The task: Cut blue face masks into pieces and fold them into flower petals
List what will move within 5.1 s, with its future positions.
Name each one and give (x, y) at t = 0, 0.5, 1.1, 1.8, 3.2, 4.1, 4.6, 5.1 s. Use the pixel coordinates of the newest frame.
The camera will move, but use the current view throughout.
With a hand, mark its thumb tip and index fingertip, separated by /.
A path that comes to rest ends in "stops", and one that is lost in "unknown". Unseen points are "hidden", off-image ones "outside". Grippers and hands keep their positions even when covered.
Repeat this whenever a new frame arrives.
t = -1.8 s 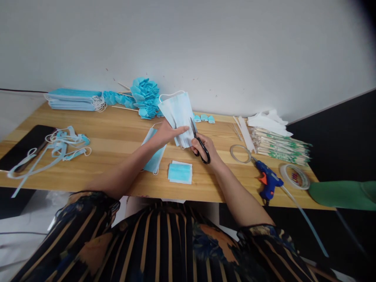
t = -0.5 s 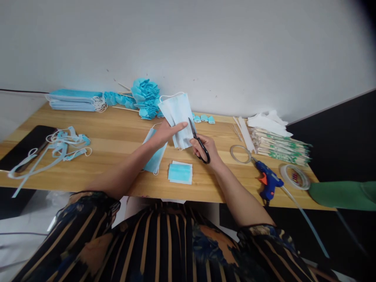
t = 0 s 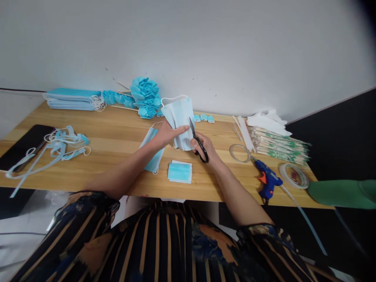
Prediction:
pale blue pleated face mask: (180, 121) (180, 123) (180, 124) (179, 125) (182, 129) stops

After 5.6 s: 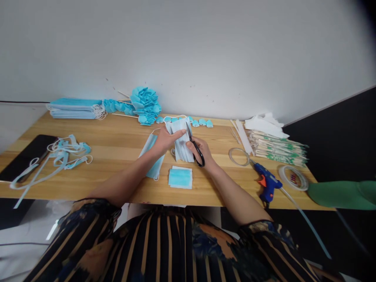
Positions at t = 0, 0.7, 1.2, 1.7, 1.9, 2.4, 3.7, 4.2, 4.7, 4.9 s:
black-handled scissors: (194, 146) (193, 145) (193, 144) (193, 145) (195, 144) (195, 145) (209, 135) (203, 142) (195, 145) (194, 146)
pale blue pleated face mask: (181, 139) (181, 139) (182, 139) (181, 139) (182, 140) (182, 142) (185, 129) (176, 126) (173, 125) (170, 120)
left hand: (186, 130)/(182, 129) (187, 130)/(182, 129) (188, 130)/(183, 130) (185, 127)/(179, 129) (186, 129)/(181, 131) (187, 131)/(181, 132) (183, 121)/(177, 123) (177, 115)/(172, 115) (189, 127)/(184, 127) (179, 117)/(178, 122)
right hand: (186, 142)/(190, 149) (184, 142)/(191, 149) (184, 142)/(191, 149) (185, 143)/(189, 148) (186, 143)/(188, 146) (184, 142)/(190, 147) (204, 127)/(202, 137) (205, 127)/(191, 137) (196, 129)/(186, 140) (195, 134)/(183, 142)

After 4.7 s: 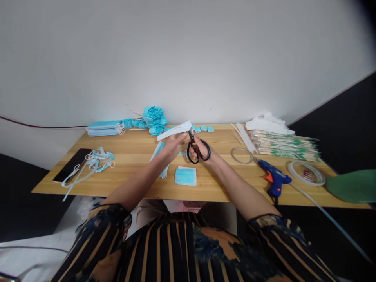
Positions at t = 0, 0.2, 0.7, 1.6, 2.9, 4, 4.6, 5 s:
black-handled scissors: (195, 146) (194, 145) (199, 141) (201, 139) (217, 128) (202, 134) (190, 147) (191, 146)
pale blue pleated face mask: (175, 131) (172, 128) (161, 123) (173, 133) (173, 133) hidden (166, 132) (166, 133)
thin mask edge strip with ear loop: hidden hidden (180, 144) (183, 154) (181, 145) stops
left hand: (187, 131)/(184, 132) (180, 124)/(179, 129) (167, 120)/(165, 122) (168, 129)/(168, 125) (169, 130)/(169, 127) unknown
right hand: (193, 131)/(188, 143) (191, 134)/(185, 144) (193, 139)/(190, 138) (190, 140)/(194, 132) (207, 127)/(211, 122) (197, 132)/(193, 131) (184, 143)/(182, 147) (186, 142)/(182, 144)

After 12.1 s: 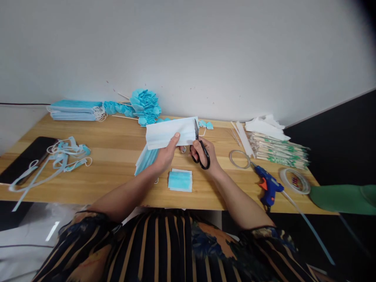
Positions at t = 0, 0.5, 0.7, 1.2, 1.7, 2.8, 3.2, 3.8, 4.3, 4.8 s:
black-handled scissors: (198, 146) (199, 145) (198, 144) (195, 146) (191, 147) (199, 144) (199, 145) (196, 145) (191, 148) (189, 149)
pale blue pleated face mask: (172, 132) (172, 133) (171, 133) (167, 133) (157, 127) (171, 134) (172, 135) (167, 131) (158, 123) (155, 117)
right hand: (193, 140)/(194, 150) (192, 139)/(193, 150) (193, 140)/(193, 150) (186, 145)/(186, 146) (183, 149)/(180, 145) (196, 138)/(193, 147) (197, 137)/(194, 147) (189, 141)/(189, 146) (184, 146)/(180, 145) (180, 148)/(178, 147)

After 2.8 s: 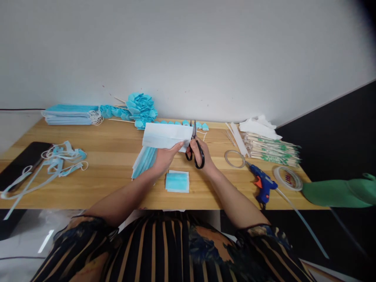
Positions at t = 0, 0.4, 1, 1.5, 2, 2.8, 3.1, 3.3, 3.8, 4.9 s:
black-handled scissors: (194, 145) (195, 146) (191, 146) (186, 149) stops
pale blue pleated face mask: (167, 136) (168, 137) (163, 133) (154, 126) (151, 119) (153, 118) stops
left hand: (183, 141)/(178, 136) (184, 142)/(178, 138) (174, 132)/(171, 127) (166, 126)/(164, 123) (170, 128)/(165, 121) (171, 130)/(165, 117) (172, 130)/(165, 118) (172, 129)/(165, 118) (172, 130)/(166, 119) (170, 128)/(167, 124)
right hand: (191, 139)/(189, 148) (192, 138)/(190, 148) (184, 142)/(185, 147) (180, 148)/(176, 147) (176, 149)/(174, 149) stops

